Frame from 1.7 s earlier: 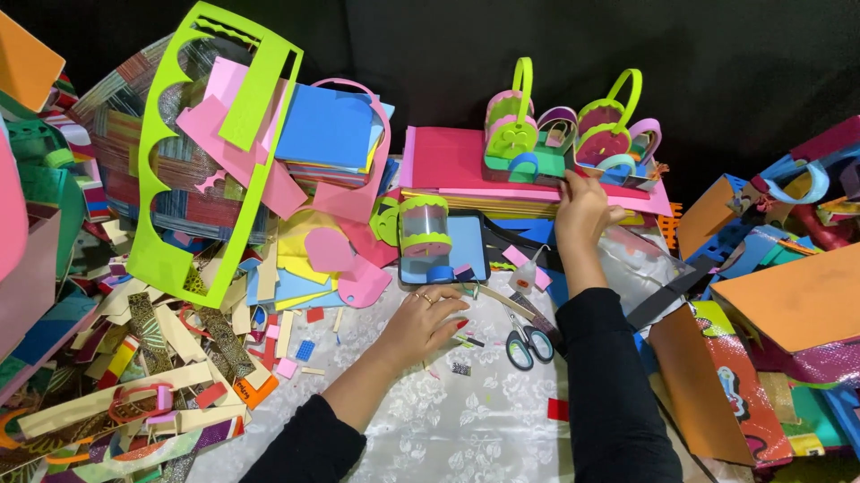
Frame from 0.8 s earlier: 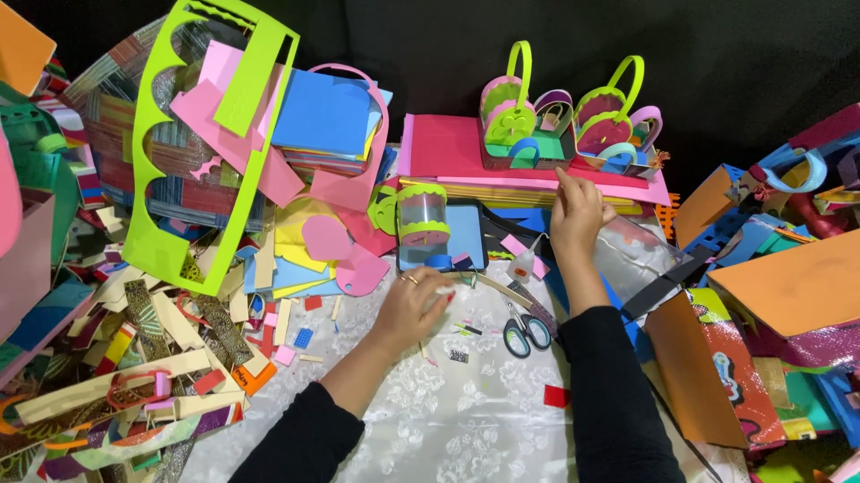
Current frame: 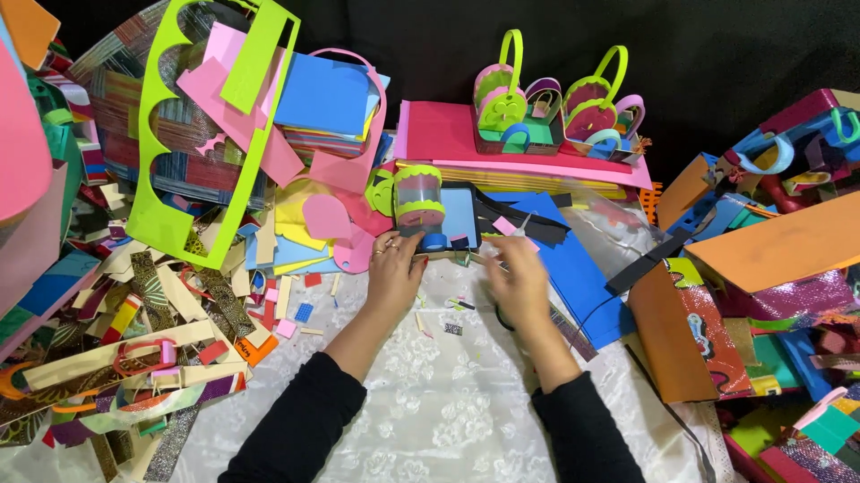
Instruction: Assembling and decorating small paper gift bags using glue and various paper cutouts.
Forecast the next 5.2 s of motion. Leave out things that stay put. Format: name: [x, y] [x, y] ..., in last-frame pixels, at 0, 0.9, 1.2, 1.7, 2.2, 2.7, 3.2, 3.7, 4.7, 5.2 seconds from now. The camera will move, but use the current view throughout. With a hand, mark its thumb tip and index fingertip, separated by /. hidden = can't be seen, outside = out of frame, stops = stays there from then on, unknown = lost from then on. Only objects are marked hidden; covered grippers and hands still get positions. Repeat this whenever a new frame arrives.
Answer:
blue-bottomed craft tray with green-trimmed cylinder: [435, 219] [435, 236] [436, 259] [439, 255] [457, 264] stops
multicolored cream-backed strip with pink charm: [480, 259] [491, 229] [474, 217] [465, 212] [469, 211] [475, 211] [473, 216] stops
left hand: [421, 260]/[422, 236] [412, 269]/[413, 267] [411, 297]/[413, 294] [429, 291]/[422, 281] [454, 221]/[459, 210] [460, 222]/[462, 215] [458, 229]/[459, 225] [455, 232]/[455, 224] stops
right hand: [490, 257]/[488, 243] [502, 253]/[506, 244] [489, 247]/[498, 234] [476, 234]/[482, 219] [481, 220]/[486, 206] [483, 222]/[487, 207] [487, 227]/[486, 205] stops

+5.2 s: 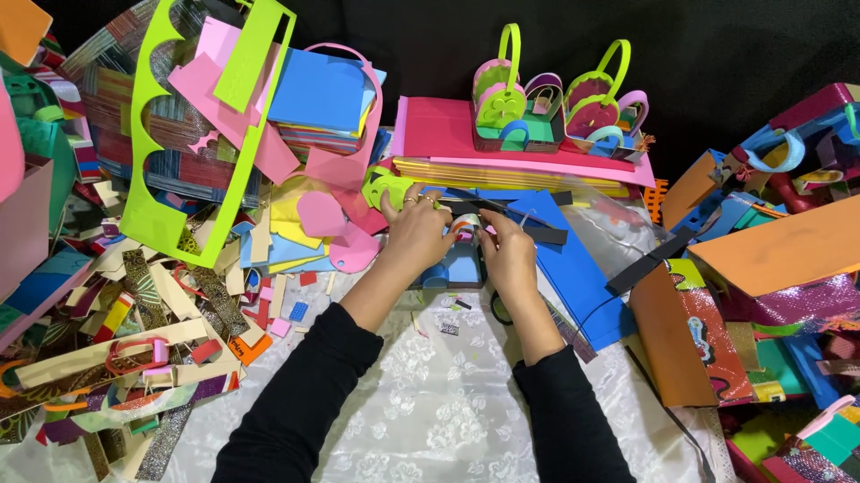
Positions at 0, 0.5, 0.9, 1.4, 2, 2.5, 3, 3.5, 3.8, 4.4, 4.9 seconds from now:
multicolored cream-backed strip with pink charm: [466, 221] [465, 224] [465, 223] [465, 223] [465, 221] [465, 221] [467, 222] [464, 221] [469, 221] [467, 217] [442, 285]
left hand: [452, 237]/[448, 227] [453, 240]/[448, 228] [448, 254]/[449, 216] [455, 237]/[457, 219] [450, 231]/[456, 217] [451, 233]/[456, 215] [453, 232]/[457, 214] [451, 231]/[458, 203] [458, 236]/[470, 196] [453, 220]/[464, 207] [367, 226]/[370, 209]
right hand: [482, 232]/[483, 210] [482, 233]/[481, 209] [482, 236]/[482, 210] [481, 238]/[481, 212] [482, 238]/[478, 213] [480, 240]/[478, 213] [483, 240]/[480, 214] [485, 241]/[488, 215] [487, 245]/[489, 221] [489, 233]/[486, 224] [453, 289]/[445, 293]

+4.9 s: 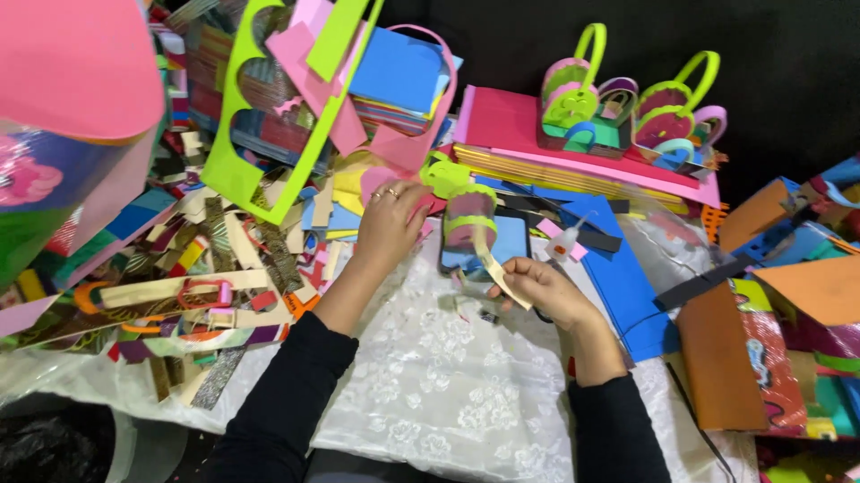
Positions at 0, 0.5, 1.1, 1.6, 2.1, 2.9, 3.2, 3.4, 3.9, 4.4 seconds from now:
multicolored cream-backed strip with pink charm: [494, 272] [469, 283] [467, 281] [467, 273] [467, 277] [486, 277] [493, 278] [500, 293] [482, 299] [481, 285]
yellow-brown patterned strip with red loop: hidden hidden [324, 223] [378, 225] [384, 276] [421, 259] [420, 237] [429, 239] [484, 245] [498, 247]
lime green foam sheet with scalloped cutouts: [289, 87] [289, 87] [301, 112] [324, 111] [335, 104] [332, 114] stops
left hand: [428, 206]/[433, 190] [291, 205]/[291, 190] [335, 210]/[326, 139] [381, 206]/[365, 154] [374, 201]/[391, 175] [408, 278]/[418, 259] [418, 233]/[435, 221] [433, 235]/[448, 213] [461, 259]/[482, 238] [476, 256]/[493, 239]
right hand: [505, 278]/[496, 281] [480, 294]/[467, 285] [482, 293]/[470, 283] [486, 292]/[473, 282] [490, 292]/[479, 288] [509, 290]/[496, 288] [512, 288]/[500, 285] [514, 298]/[504, 296] [513, 304]/[504, 303] [501, 288]/[496, 276]

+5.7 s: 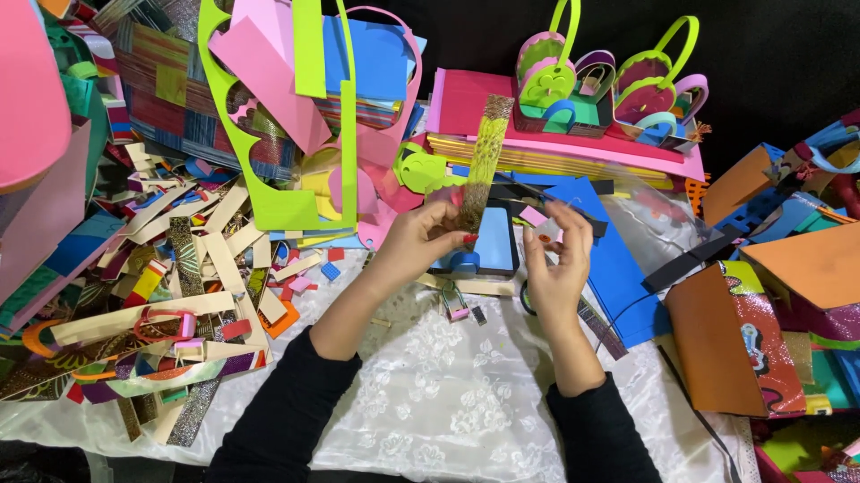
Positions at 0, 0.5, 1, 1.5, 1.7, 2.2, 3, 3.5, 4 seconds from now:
multicolored cream-backed strip with pink charm: [468, 286] [468, 286] [468, 286] [468, 286] [464, 282] [301, 184] hidden hidden hidden
yellow-brown patterned strip with red loop: [482, 168] [466, 191] [496, 210] [501, 193] [565, 186] [564, 172] [559, 172] stops
cream strip with orange charm: hidden hidden hidden hidden hidden hidden [322, 232] [378, 239] [415, 251]
left hand: [465, 239]/[461, 226] [487, 240]/[485, 246] [453, 225]/[468, 206] [459, 258]/[449, 250] [417, 292]/[420, 277] [285, 204]/[297, 195] [300, 187]/[306, 141] [365, 212]/[376, 173] [371, 234]/[392, 216]
right hand: [531, 230]/[548, 203] [497, 249]/[511, 216] [523, 237]/[527, 209] [541, 235]/[547, 210] [541, 227]/[547, 209] [534, 227]/[539, 210] stops

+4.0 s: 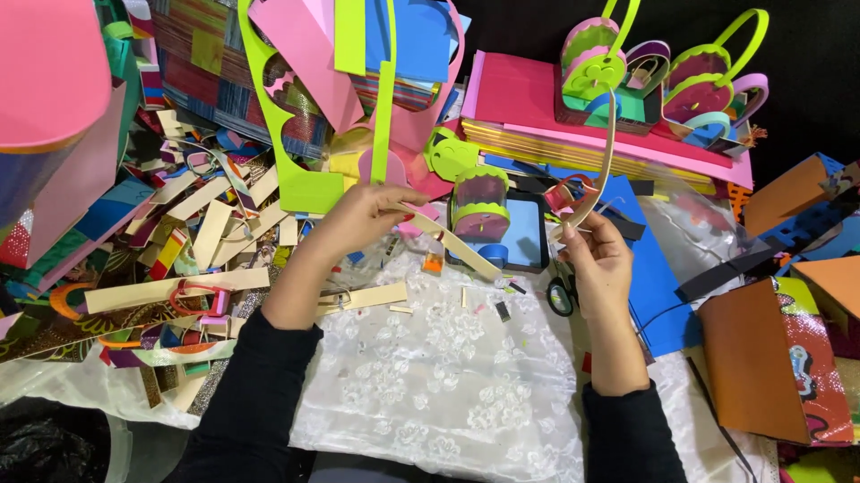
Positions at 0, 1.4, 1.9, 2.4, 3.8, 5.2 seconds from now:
yellow-brown patterned strip with red loop: [605, 168] [589, 169] [588, 169] [577, 171] [580, 173] [533, 190]
cream strip with orange charm: [450, 241] [265, 172] stops
cream strip with red charm: [357, 298] [375, 274] [234, 136] hidden hidden hidden
yellow-brown patterned strip with pink charm: hidden hidden hidden hidden [477, 217] [519, 209]
left hand: [404, 220]/[426, 202] [363, 271]/[367, 272] [240, 128]/[168, 102] [295, 267]/[272, 238] [418, 209]/[435, 205] [475, 209]/[476, 197]
right hand: [568, 228]/[574, 209] [556, 231]/[561, 213] [556, 231]/[563, 212] [549, 233]/[556, 214] [552, 232]/[559, 214] [565, 235]/[569, 208]

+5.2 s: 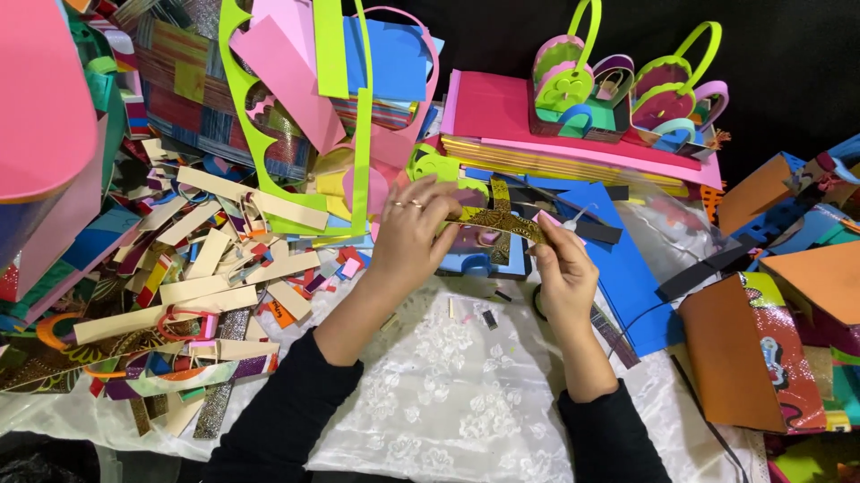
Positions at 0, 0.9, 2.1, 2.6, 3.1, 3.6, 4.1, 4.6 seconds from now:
yellow-brown patterned strip with pink charm: [497, 220] [481, 237] [486, 228] [489, 245] [490, 244] [492, 244] [493, 247] [498, 235]
left hand: [455, 222]/[455, 210] [477, 269]/[491, 216] [483, 248]/[484, 233] [492, 259]/[493, 248] [491, 259]/[492, 250] [490, 263]/[495, 248] [494, 265]/[490, 237] [449, 242]/[426, 187]
right hand: [543, 243]/[545, 217] [510, 258]/[518, 252] [504, 272]/[507, 256] [495, 268]/[497, 260] [494, 267]/[495, 260] [502, 268]/[501, 266] [512, 269]/[502, 252] [525, 264]/[516, 248]

